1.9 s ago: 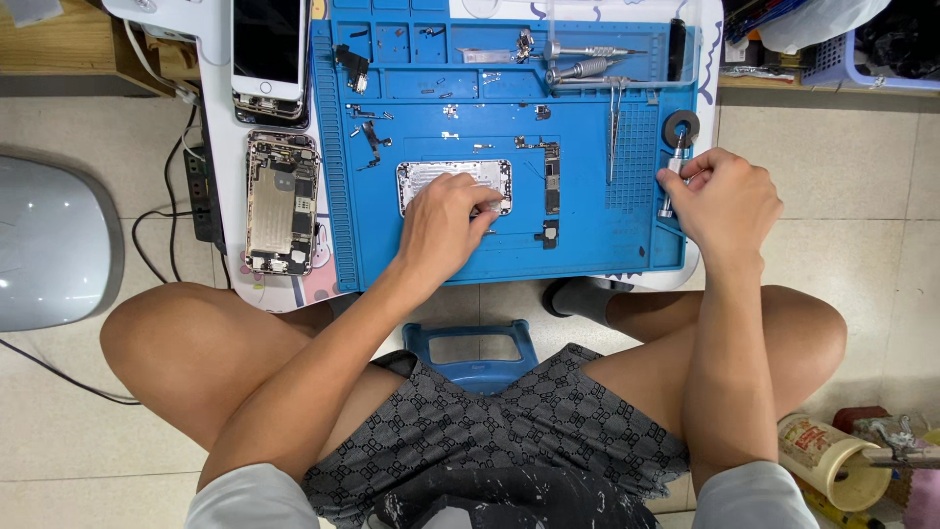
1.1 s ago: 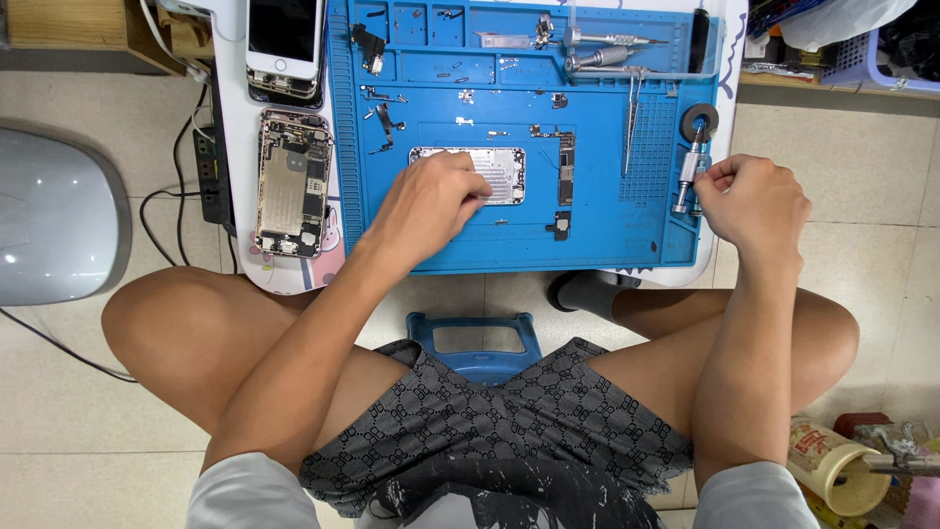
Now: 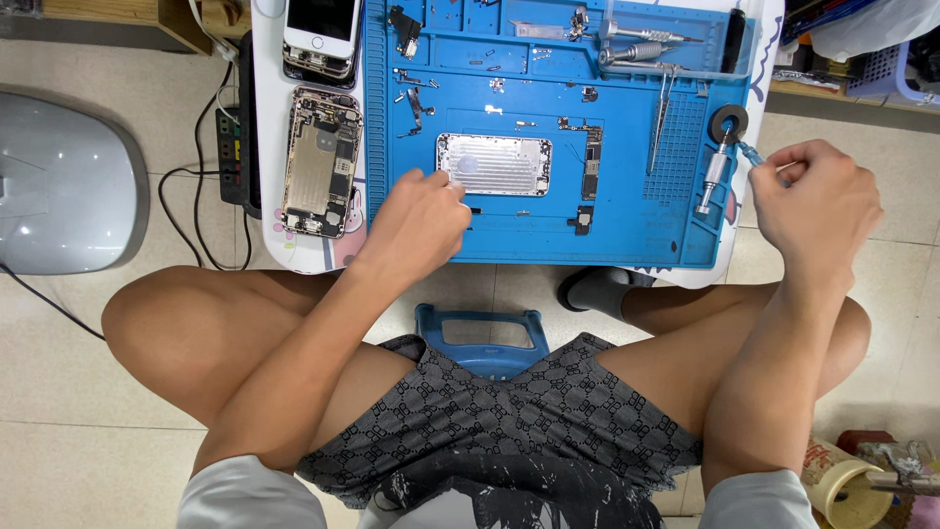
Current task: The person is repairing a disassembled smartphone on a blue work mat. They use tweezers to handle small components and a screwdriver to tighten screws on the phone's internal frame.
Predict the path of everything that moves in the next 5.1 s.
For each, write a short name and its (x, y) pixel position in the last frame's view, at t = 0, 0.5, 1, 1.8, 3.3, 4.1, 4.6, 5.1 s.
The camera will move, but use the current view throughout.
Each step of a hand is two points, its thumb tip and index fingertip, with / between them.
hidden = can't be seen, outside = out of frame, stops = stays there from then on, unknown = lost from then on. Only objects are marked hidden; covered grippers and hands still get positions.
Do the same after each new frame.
blue precision screwdriver: (758, 159) (702, 153) (677, 155) (639, 162) (595, 159) (581, 161) (577, 164) (570, 165)
left hand: (448, 219)/(444, 232) (470, 207)/(459, 215) (534, 165)/(543, 171) (548, 157)/(562, 159) (539, 224)/(535, 191) (528, 225)/(536, 192) stops
right hand: (774, 175)/(769, 168) (696, 139)/(694, 148) (647, 141)/(639, 158) (596, 151)/(596, 149) (564, 154)/(569, 170) (552, 158)/(558, 173) (548, 165)/(554, 172) (542, 169)/(569, 127)

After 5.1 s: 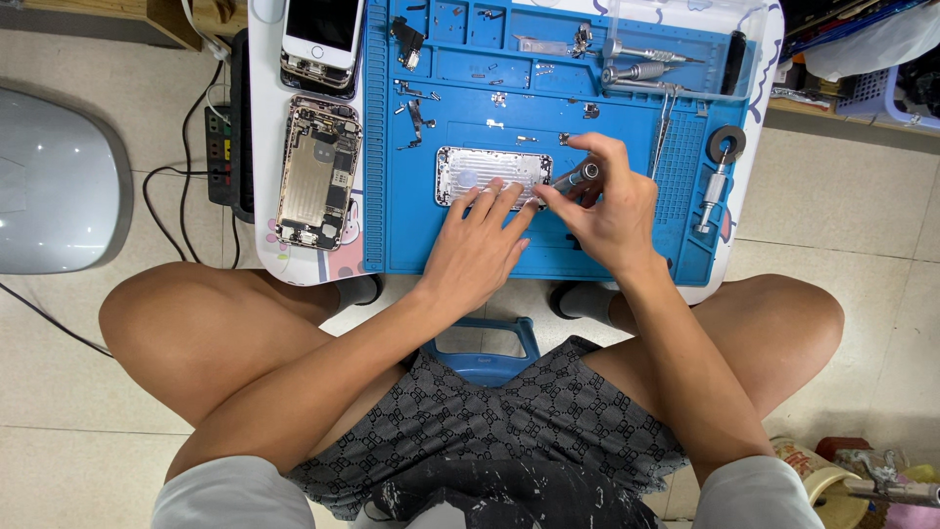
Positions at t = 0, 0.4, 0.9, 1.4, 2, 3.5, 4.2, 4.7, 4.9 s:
blue precision screwdriver: (571, 179) (575, 185) (557, 184) stops
right hand: (543, 182)/(572, 142) (568, 174)/(564, 168) (555, 174)/(553, 172) (550, 172)/(559, 179) (551, 179)/(558, 182) (564, 191)/(571, 195) (565, 187)/(567, 190) (550, 189)/(556, 181) (567, 192)/(572, 188)

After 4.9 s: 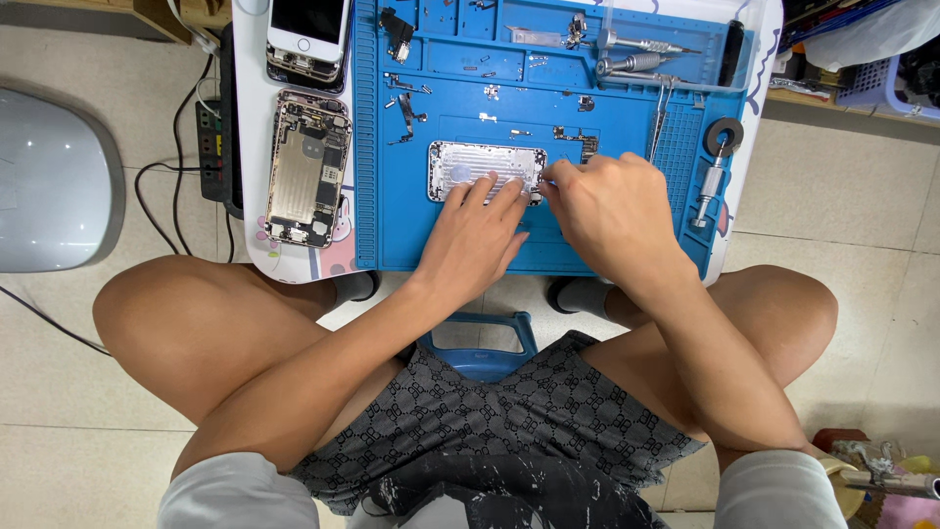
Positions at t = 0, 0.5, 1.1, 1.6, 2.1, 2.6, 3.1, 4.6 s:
blue precision screwdriver: (552, 182) (548, 184) (546, 183) (552, 183) (652, 164) (670, 158) (651, 153) (635, 158)
left hand: (525, 235)/(526, 199) (521, 236)/(525, 199) (520, 238)/(524, 202) (523, 233)/(526, 199) (520, 210)/(529, 197) (527, 211)/(532, 196) (478, 207)/(472, 213) (444, 225)/(444, 228)
right hand: (564, 187)/(569, 183) (563, 192)/(568, 190) (545, 182)/(550, 170) (559, 184)/(563, 180) (637, 150)/(630, 150) (646, 150)/(660, 142) (668, 138)/(625, 138) (613, 142)/(592, 148)

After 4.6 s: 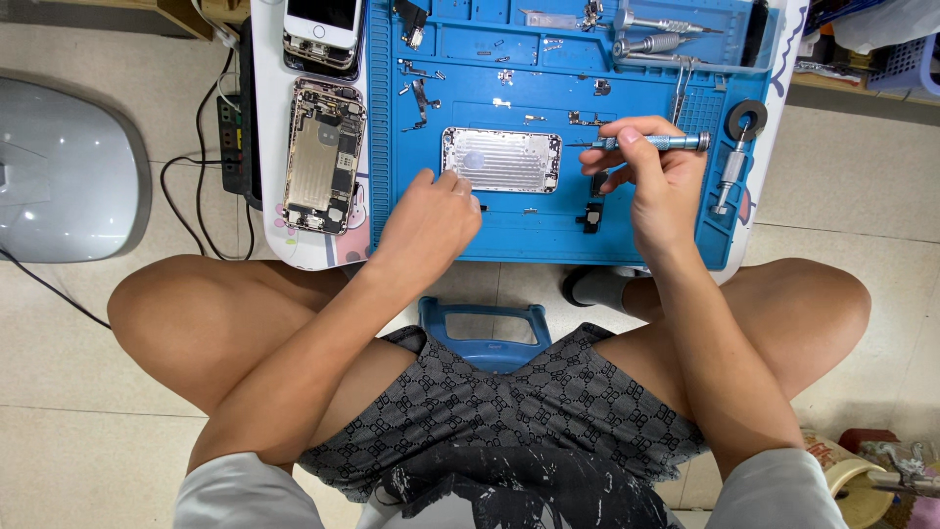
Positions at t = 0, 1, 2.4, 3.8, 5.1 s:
blue precision screwdriver: (648, 143) (648, 146) (650, 152) (660, 164) (610, 184)
left hand: (455, 214)/(455, 218) (536, 125)/(541, 140) (564, 131)/(575, 135) (569, 145)/(584, 153) (531, 181)/(538, 158)
right hand: (625, 126)/(604, 133) (627, 130)/(602, 134) (618, 137)/(602, 136) (621, 149)/(618, 149) (579, 173)/(578, 178)

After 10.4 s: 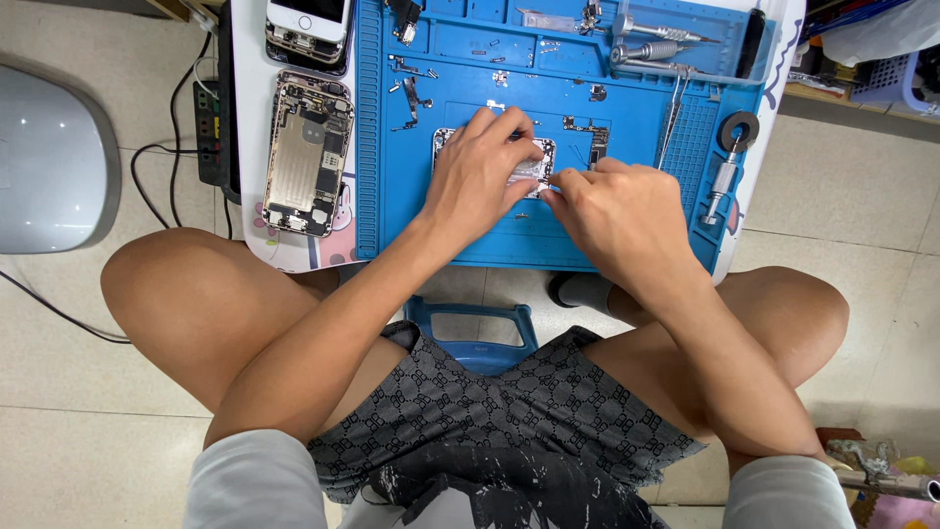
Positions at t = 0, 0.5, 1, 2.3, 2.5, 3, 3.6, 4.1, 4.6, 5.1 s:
blue precision screwdriver: hidden hidden hidden (576, 196) (622, 182) (720, 163) (726, 174) (726, 174) (721, 171) hidden
left hand: (530, 184)/(534, 163) (524, 188)/(531, 169) (516, 197)/(525, 187) (523, 194)/(530, 191) (522, 192)/(531, 189) (525, 195)/(540, 177) (524, 190)/(542, 177) stops
right hand: (567, 197)/(573, 197) (553, 202)/(566, 192) (557, 198)/(562, 193) (574, 186)/(571, 177) (624, 180)/(613, 163) (719, 165)/(717, 143) (721, 183)/(733, 175) (712, 180)/(735, 160) (706, 175)/(737, 155) (661, 116)/(689, 96)

